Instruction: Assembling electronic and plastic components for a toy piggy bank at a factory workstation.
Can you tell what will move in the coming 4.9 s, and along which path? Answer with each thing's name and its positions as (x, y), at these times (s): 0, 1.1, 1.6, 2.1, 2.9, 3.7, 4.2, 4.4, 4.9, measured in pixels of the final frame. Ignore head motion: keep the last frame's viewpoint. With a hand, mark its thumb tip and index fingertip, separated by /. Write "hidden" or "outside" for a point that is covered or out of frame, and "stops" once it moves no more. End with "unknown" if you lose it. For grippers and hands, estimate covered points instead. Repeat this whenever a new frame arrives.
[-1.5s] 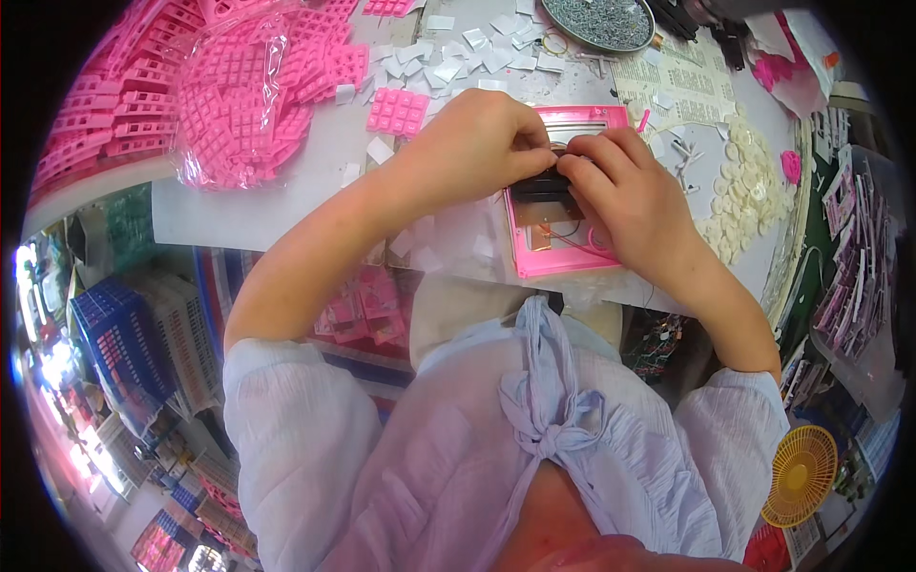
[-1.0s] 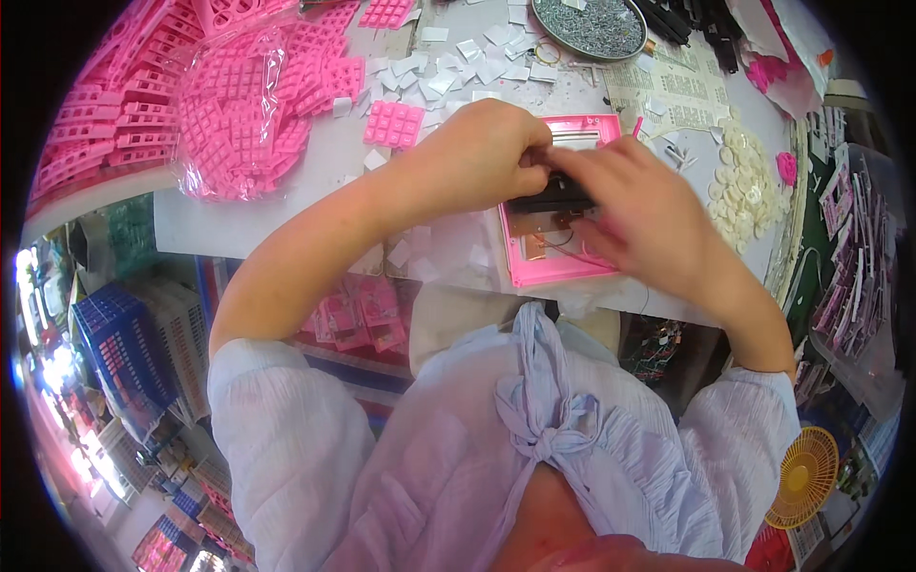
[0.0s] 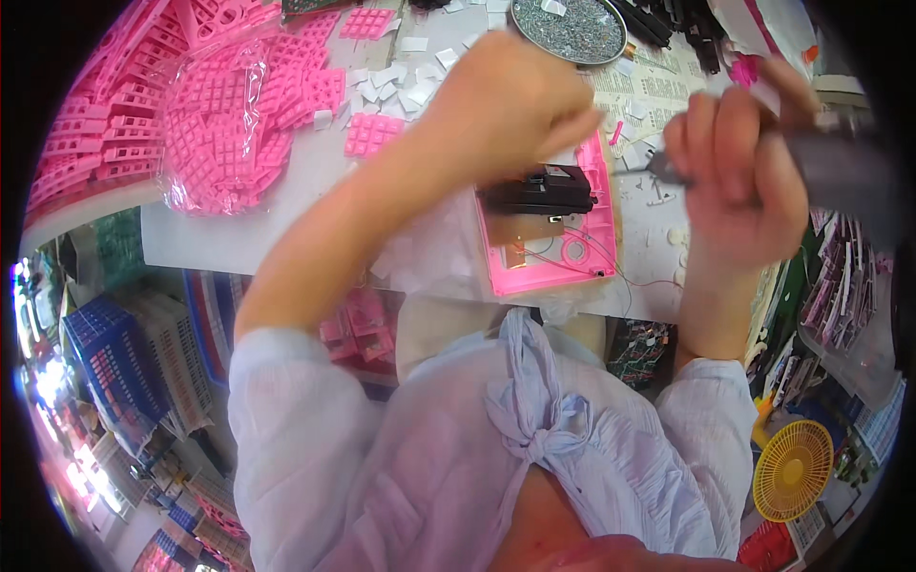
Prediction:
black plastic roller module: (538, 193) (544, 195) (535, 200) (536, 191) (530, 144) (544, 141) (544, 141) (544, 141) (561, 144)
gray electric screwdriver: (816, 169) (755, 205) (727, 228) (814, 49) hidden (774, 109) (824, 214) (810, 222) (722, 80)
left hand: (588, 114)/(567, 108) (528, 221)/(526, 180) (528, 222)/(522, 182) (526, 219)/(504, 162) (524, 215)/(509, 154) (567, 28)/(559, 33) (559, 191)/(569, 183) (560, 201)/(570, 190) (552, 164)/(549, 139)
right hand: (798, 189)/(773, 56) (598, 193)/(604, 128) (530, 189)/(543, 160) (569, 208)/(553, 146) (569, 160)/(557, 127) (713, 87)/(686, 24) (757, 191)/(752, 104) (734, 213)/(735, 131) (623, 73)/(631, 64)

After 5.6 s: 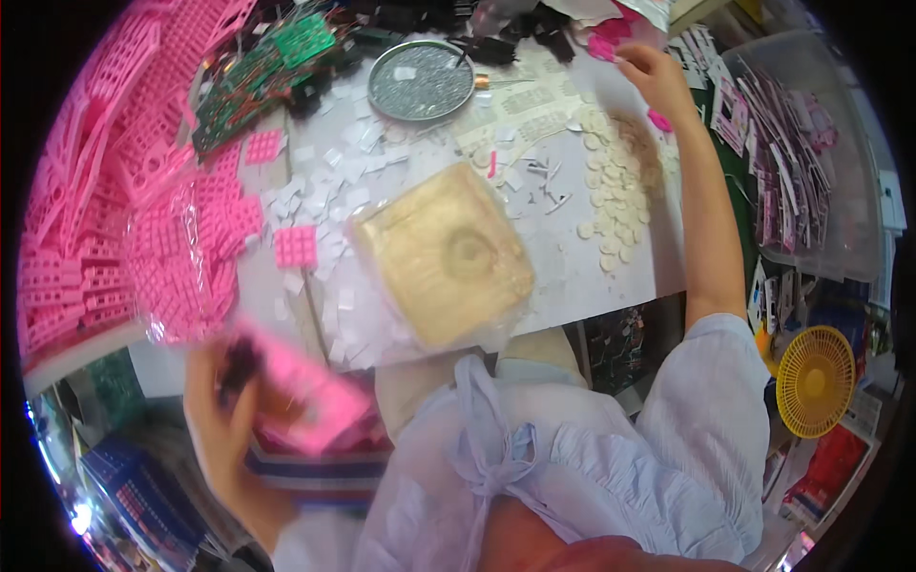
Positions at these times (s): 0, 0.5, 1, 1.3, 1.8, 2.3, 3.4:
gray electric screwdriver: (555, 16) outside stops
small magenta plastic knob: (660, 119) (676, 121) (454, 272) (486, 253) (475, 250) (470, 256) (470, 256)
plastic-wrapped yellow foam pad: (447, 255) (447, 255) (447, 255) (423, 264) (433, 247) (460, 266) (460, 266)
left hand: (252, 386)/(233, 354) (363, 344)/(359, 320) (472, 275)/(484, 257) (448, 283)/(439, 262) (480, 319)/(471, 272) (90, 150)/(58, 179) (378, 314)/(279, 238)
right hand: (624, 66)/(621, 51) (667, 107)/(667, 98) (488, 269)/(466, 245) (495, 248)/(499, 239) (481, 230)/(483, 222) (519, 238)/(518, 221) (502, 166)/(463, 128)

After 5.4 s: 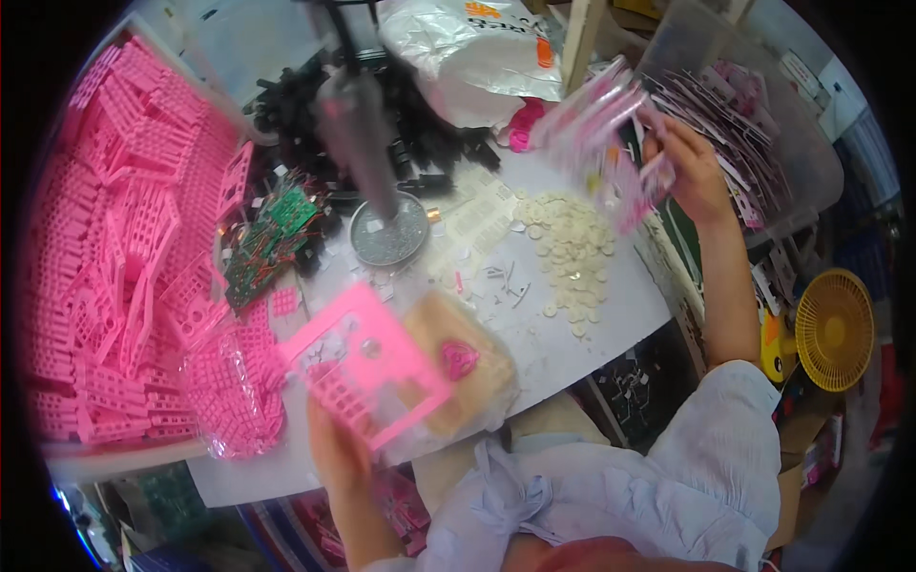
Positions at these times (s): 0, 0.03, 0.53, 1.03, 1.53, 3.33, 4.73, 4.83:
pink plastic panel with keypad holes: (368, 366) (372, 360) (379, 358) (348, 326) (359, 347) (346, 344) (421, 367) (428, 366)
Hello Kitty printed faceplate with clear cover: (601, 143) (594, 171) (356, 373) (344, 348) (370, 360) (364, 344) hidden hidden
left hand: (317, 401)/(323, 370) (317, 395)/(330, 363) (349, 397)/(338, 357) (382, 379)/(290, 355) (396, 388)/(307, 351) (309, 378)/(337, 365) (424, 431)/(419, 408) (430, 426)/(425, 405)
right hand: (667, 143)/(645, 123) (656, 163)/(629, 141) (411, 299)/(380, 227) (397, 368)/(374, 327) (407, 391)/(380, 337) (433, 377)/(416, 329) (471, 342)/(434, 318) (480, 339)/(442, 314)

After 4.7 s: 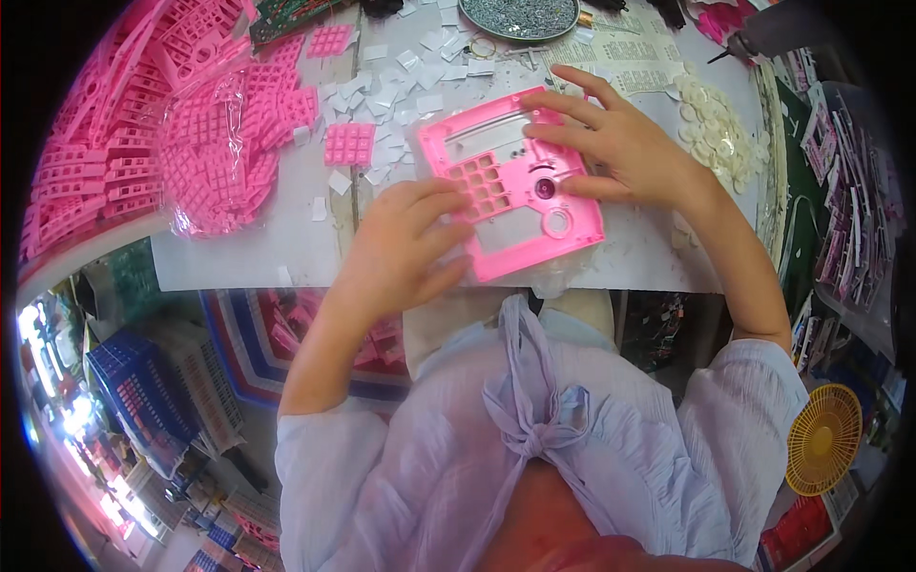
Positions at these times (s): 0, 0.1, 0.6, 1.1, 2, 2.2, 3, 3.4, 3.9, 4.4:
gray electric screwdriver: (784, 26) (784, 26) (784, 26) (784, 26) (784, 26) (784, 26) (784, 26) hidden (844, 203) (790, 185)
pink plastic panel with keypad holes: (512, 183) (522, 186) (516, 185) (514, 177) (504, 179) (497, 180) stops
left hand: (456, 262)/(467, 232) (467, 259)/(476, 231) (469, 242)/(471, 225) (501, 271)/(511, 227) (501, 267)/(519, 230) (505, 269)/(518, 232) (529, 8)/(516, 8) (527, 3)/(519, 4) (570, 201)/(556, 190) (562, 207)/(553, 181)
right hand: (568, 180)/(539, 127) (579, 183)/(551, 129) (573, 188)/(543, 131) (616, 136)/(610, 100) (555, 186)/(555, 178) (554, 186)/(554, 174) (758, 35)/(761, 23) outside (698, 209)/(689, 116) (655, 205)/(657, 121)

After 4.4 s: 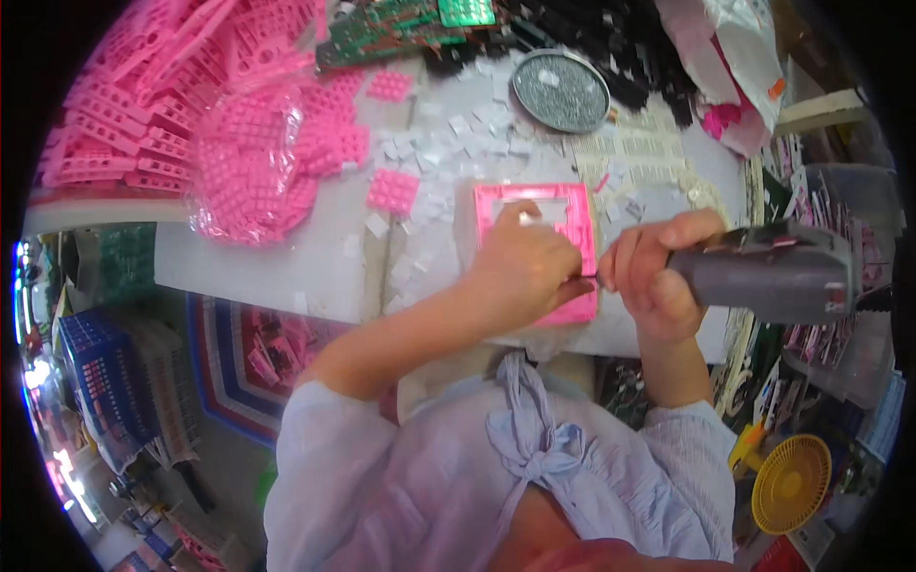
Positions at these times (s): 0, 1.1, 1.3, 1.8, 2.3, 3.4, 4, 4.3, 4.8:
gray electric screwdriver: (759, 275) (654, 270) (746, 165) (747, 34) stops
pink button keypad: (392, 190) (392, 190) (392, 190) (395, 183) (470, 293) hidden (507, 254) stops
brown and green circuit board with wires: hidden hidden hidden hidden hidden (470, 4) outside (487, 139) (438, 197)
left hand: (575, 280)/(571, 257) (539, 300)/(546, 279) (509, 274)/(514, 239) (402, 201)/(380, 178) (438, 268)/(439, 245) (460, 43)/(443, 39) outside (448, 140)/(463, 143) (444, 233)/(468, 219)
right hand: (669, 285)/(675, 225) (560, 266)/(567, 246) (668, 169)/(667, 126) (719, 179)/(764, 161) (500, 291)/(488, 275) (514, 343)/(503, 248) (532, 312)/(518, 241) (551, 132)/(523, 144) (518, 181)/(517, 173)

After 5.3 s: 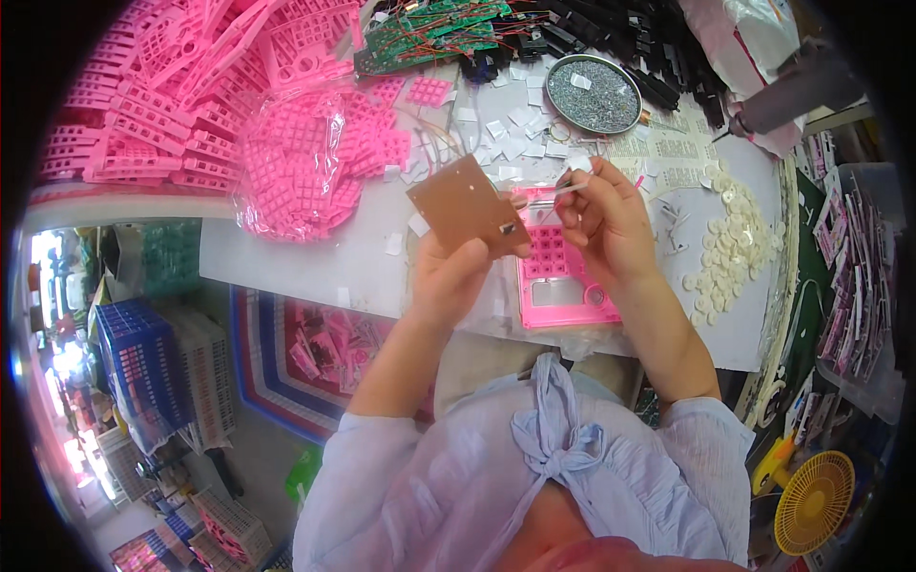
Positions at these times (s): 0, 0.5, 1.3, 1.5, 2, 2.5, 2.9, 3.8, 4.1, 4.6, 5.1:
gray electric screwdriver: (794, 93) (794, 93) (794, 93) (794, 93) (794, 93) (794, 93) (769, 72) (737, 113) (760, 257) (685, 268) (666, 205)
brown and green circuit board with wires: (467, 212) (436, 207) (573, 259) (553, 250) stops
left hand: (475, 241)/(502, 198) (452, 247)/(463, 220) (541, 362)/(554, 313) (528, 378)/(542, 324) (539, 321)/(541, 272) (540, 323)/(540, 279) (608, 105)/(600, 100) (584, 64)/(564, 62) (590, 261)/(587, 253) (575, 286)/(567, 279) (562, 290)/(549, 283)
right hand: (574, 174)/(572, 176) (670, 286)/(656, 288) (579, 258)/(553, 225) (562, 244)/(540, 217) (571, 235)/(573, 198) (652, 211)/(646, 188) (727, 58)/(714, 40) (681, 115)/(670, 86) (742, 273)/(726, 215) (668, 293)/(653, 233) (583, 210)/(593, 198)

